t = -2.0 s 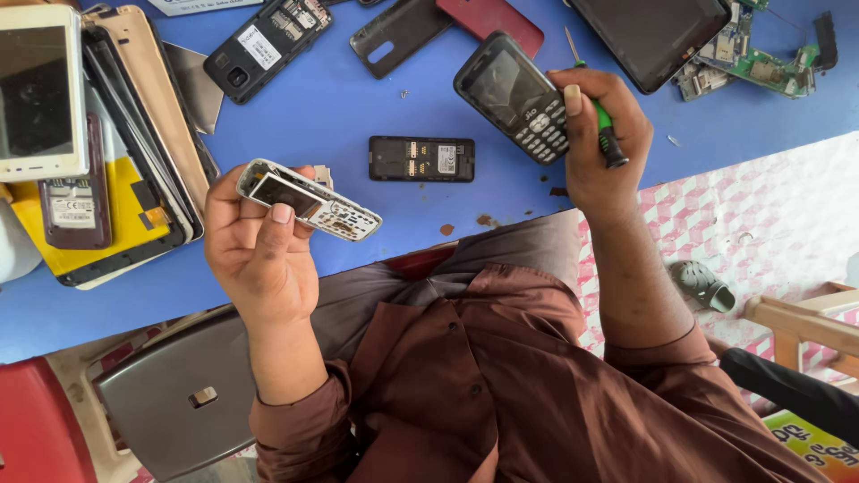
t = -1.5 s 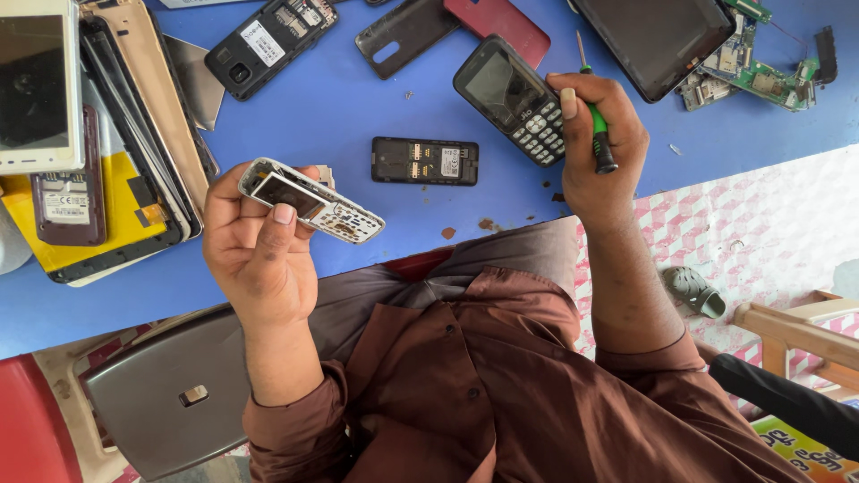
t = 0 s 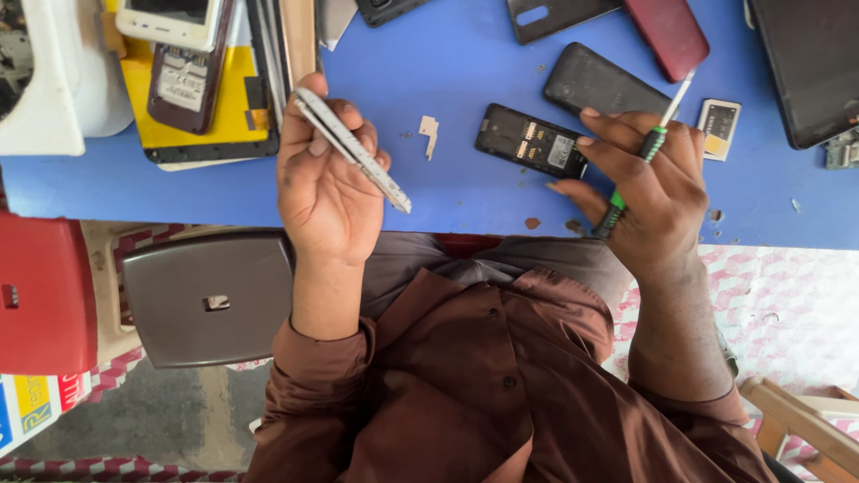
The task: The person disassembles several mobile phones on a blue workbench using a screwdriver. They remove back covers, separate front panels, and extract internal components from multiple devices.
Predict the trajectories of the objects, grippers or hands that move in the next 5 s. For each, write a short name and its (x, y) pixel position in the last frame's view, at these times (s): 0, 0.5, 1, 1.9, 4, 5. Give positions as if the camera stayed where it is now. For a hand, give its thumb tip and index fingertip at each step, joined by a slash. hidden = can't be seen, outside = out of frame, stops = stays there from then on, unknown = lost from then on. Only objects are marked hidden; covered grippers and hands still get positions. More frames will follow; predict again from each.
white opened keypad phone: (353, 149) (375, 147) (411, 130) (389, 131) outside (407, 12)
black phone body without back cover: (533, 142) (541, 141) (551, 133) (549, 132) (535, 136) (547, 132)
left hand: (321, 144)/(318, 90) (339, 134)/(338, 90) (385, 128)/(373, 83) (360, 134)/(347, 84) outside (464, 210)/(431, 136)
right hand: (547, 189)/(590, 148) (542, 177)/(582, 144) (549, 167)/(593, 144) (553, 163)/(593, 141) (537, 176)/(578, 145) (552, 162)/(594, 150)

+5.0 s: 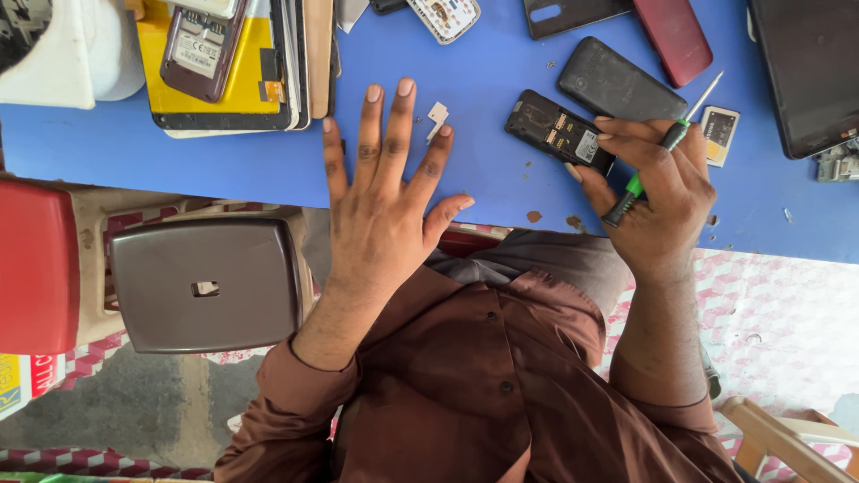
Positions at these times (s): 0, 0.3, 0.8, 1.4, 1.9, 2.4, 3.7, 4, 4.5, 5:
green and black screwdriver: (664, 148) (666, 148) (672, 155) (691, 178) (686, 160) (667, 173) (656, 173) (656, 173) (656, 175) (693, 175)
black phone body without back cover: (561, 133) (564, 134) (565, 139) (573, 146) (545, 120) (560, 128) (569, 134) (571, 135) (577, 141) (590, 146)
left hand: (477, 203)/(449, 127) (466, 202)/(435, 124) (488, 207)/(475, 167) (572, 178)/(536, 66) (546, 143)/(503, 49) (560, 155)/(508, 47) (570, 170)/(541, 66) (571, 170)/(546, 70) (571, 173)/(559, 84) (580, 177)/(574, 96)
right hand: (567, 161)/(609, 150) (572, 164)/(612, 148) (572, 167)/(618, 162) (590, 197)/(635, 172) (622, 151)/(638, 150) (576, 185)/(614, 164) (574, 184)/(607, 161) (571, 185)/(604, 161) (574, 188)/(606, 164) (603, 183)/(636, 167)

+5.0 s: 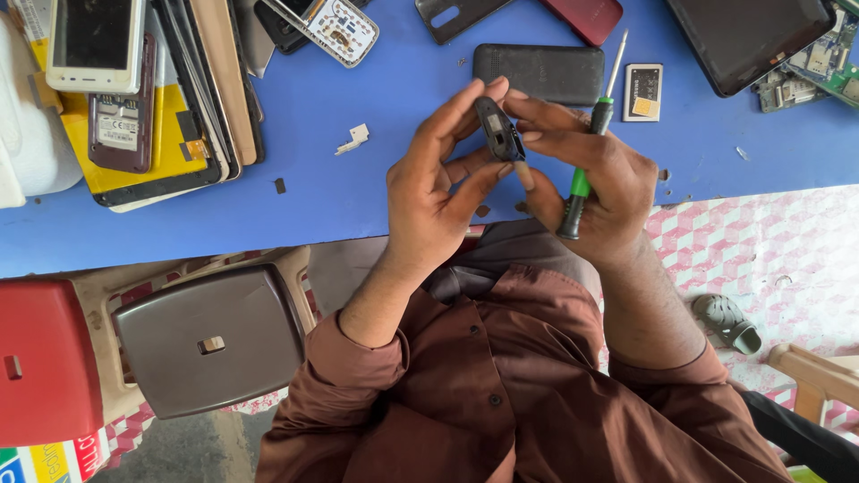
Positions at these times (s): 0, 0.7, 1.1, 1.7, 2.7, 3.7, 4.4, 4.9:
green and black screwdriver: (596, 134) (603, 144) (601, 154) (602, 132) (566, 121) (563, 126) stops
black phone body without back cover: (499, 130) (516, 136) (519, 140) (498, 124) (488, 119) (497, 126) stops
left hand: (506, 161)/(470, 88) (515, 166)/(501, 103) (510, 166)/(507, 102) (500, 155)/(470, 85) (491, 147)/(461, 84) (504, 151)/(470, 84) stops
right hand: (520, 161)/(542, 139) (511, 168)/(545, 135) (520, 161)/(547, 137) (528, 166)/(554, 127) (503, 156)/(515, 123) (500, 161)/(511, 113) (513, 143)/(517, 115) (514, 140)/(516, 111)

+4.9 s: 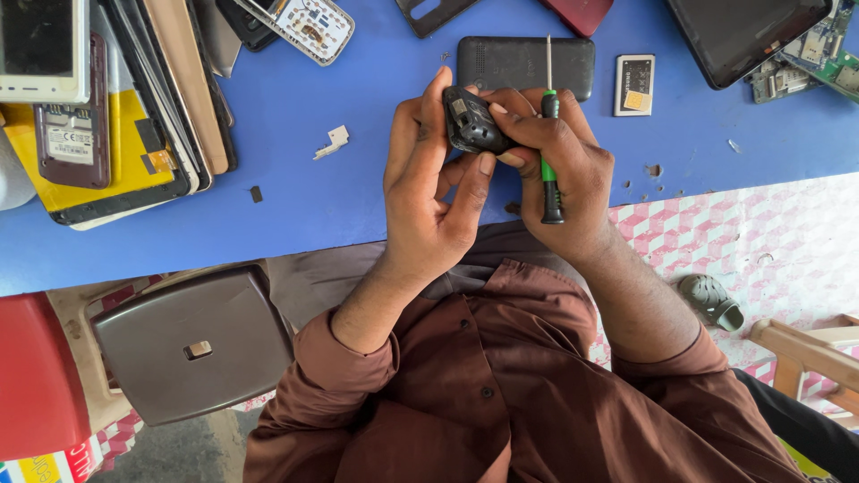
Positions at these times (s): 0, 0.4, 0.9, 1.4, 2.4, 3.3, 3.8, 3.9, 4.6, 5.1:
green and black screwdriver: (550, 127) (566, 120) (558, 121) (554, 124) (561, 125) (554, 128) (548, 128) (546, 129) (574, 115) (571, 115)
black phone body without back cover: (478, 123) (490, 111) (483, 109) (471, 108) (467, 115) (477, 117) (472, 118) (469, 116) (457, 108) (464, 109)
left hand: (487, 150)/(444, 82) (509, 160)/(442, 72) (510, 149)/(461, 67) (492, 144)/(448, 64) (473, 143)/(427, 68) (483, 151)/(439, 72) (482, 151)/(438, 66) (480, 146)/(435, 65) (453, 137)/(413, 64) (487, 147)/(429, 66)
right hand: (499, 138)/(500, 109) (519, 125)/(513, 102) (526, 137)/(510, 107) (511, 152)/(501, 114) (502, 150)/(505, 122) (501, 147)/(500, 111) (498, 146)/(494, 113) (493, 145)/(493, 112) (499, 148)/(518, 100) (502, 146)/(517, 115)

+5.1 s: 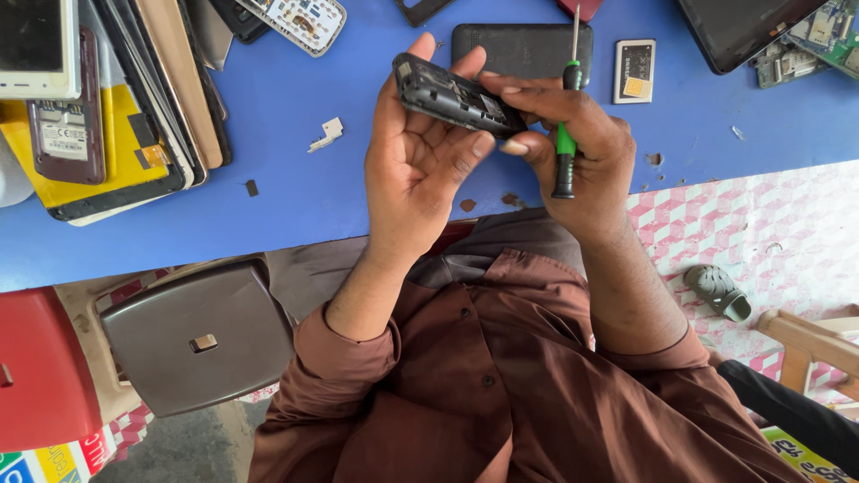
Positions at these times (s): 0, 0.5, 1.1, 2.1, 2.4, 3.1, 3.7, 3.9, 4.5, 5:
green and black screwdriver: (569, 102) (561, 106) (552, 109) (547, 102) (547, 103) (578, 109) (566, 92) (602, 88) (576, 89) (530, 102)
black phone body without back cover: (459, 98) (458, 99) (462, 98) (464, 97) (465, 96) (500, 81) (482, 95) (502, 104) (481, 112) (455, 128)
black phone front panel: hidden hidden hidden hidden hidden (460, 117) (442, 90) (437, 87) (359, 100) (277, 155)
left hand: (483, 137)/(422, 55) (485, 140)/(432, 57) (487, 139)/(434, 59) (487, 137)/(443, 64) (489, 136)/(446, 67) (475, 138)/(451, 72) (462, 127)/(410, 52) (446, 120)/(402, 62) (346, 140)/(304, 93) (261, 175)/(238, 161)
right hand: (498, 136)/(514, 104) (489, 144)/(504, 96) (505, 127)/(500, 95) (478, 149)/(490, 95) (486, 137)/(491, 97) (551, 90)/(538, 81) (495, 110)/(519, 71) (516, 98)/(546, 78) (502, 96)/(527, 86) (467, 113)/(470, 98)

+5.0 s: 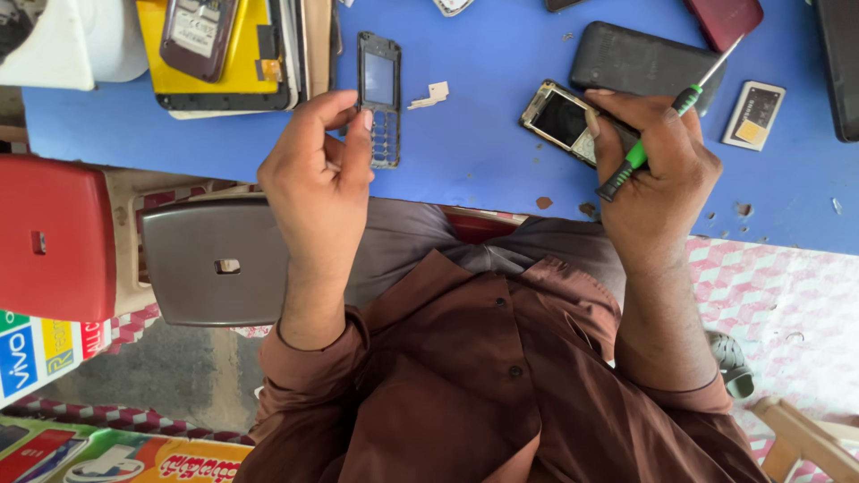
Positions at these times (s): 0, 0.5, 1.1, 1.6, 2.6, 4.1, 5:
green and black screwdriver: (668, 119) (677, 125) (779, 160) (737, 231) (739, 231) (636, 224) (638, 216)
black phone body without back cover: (576, 125) (583, 123) (602, 132) (611, 137) (612, 146) (590, 124) (592, 141)
left hand: (366, 116)/(351, 95) (366, 120)/(355, 107) (577, 187)/(581, 118) (567, 162)/(589, 92) (569, 175)/(592, 105) (550, 159)/(569, 95) (556, 163)/(576, 112)
right hand: (593, 113)/(607, 99) (607, 113)/(614, 106) outside/(778, 128) (759, 193)/(695, 199) (748, 179)/(691, 190) (614, 210)/(637, 197) (633, 231)/(635, 220)

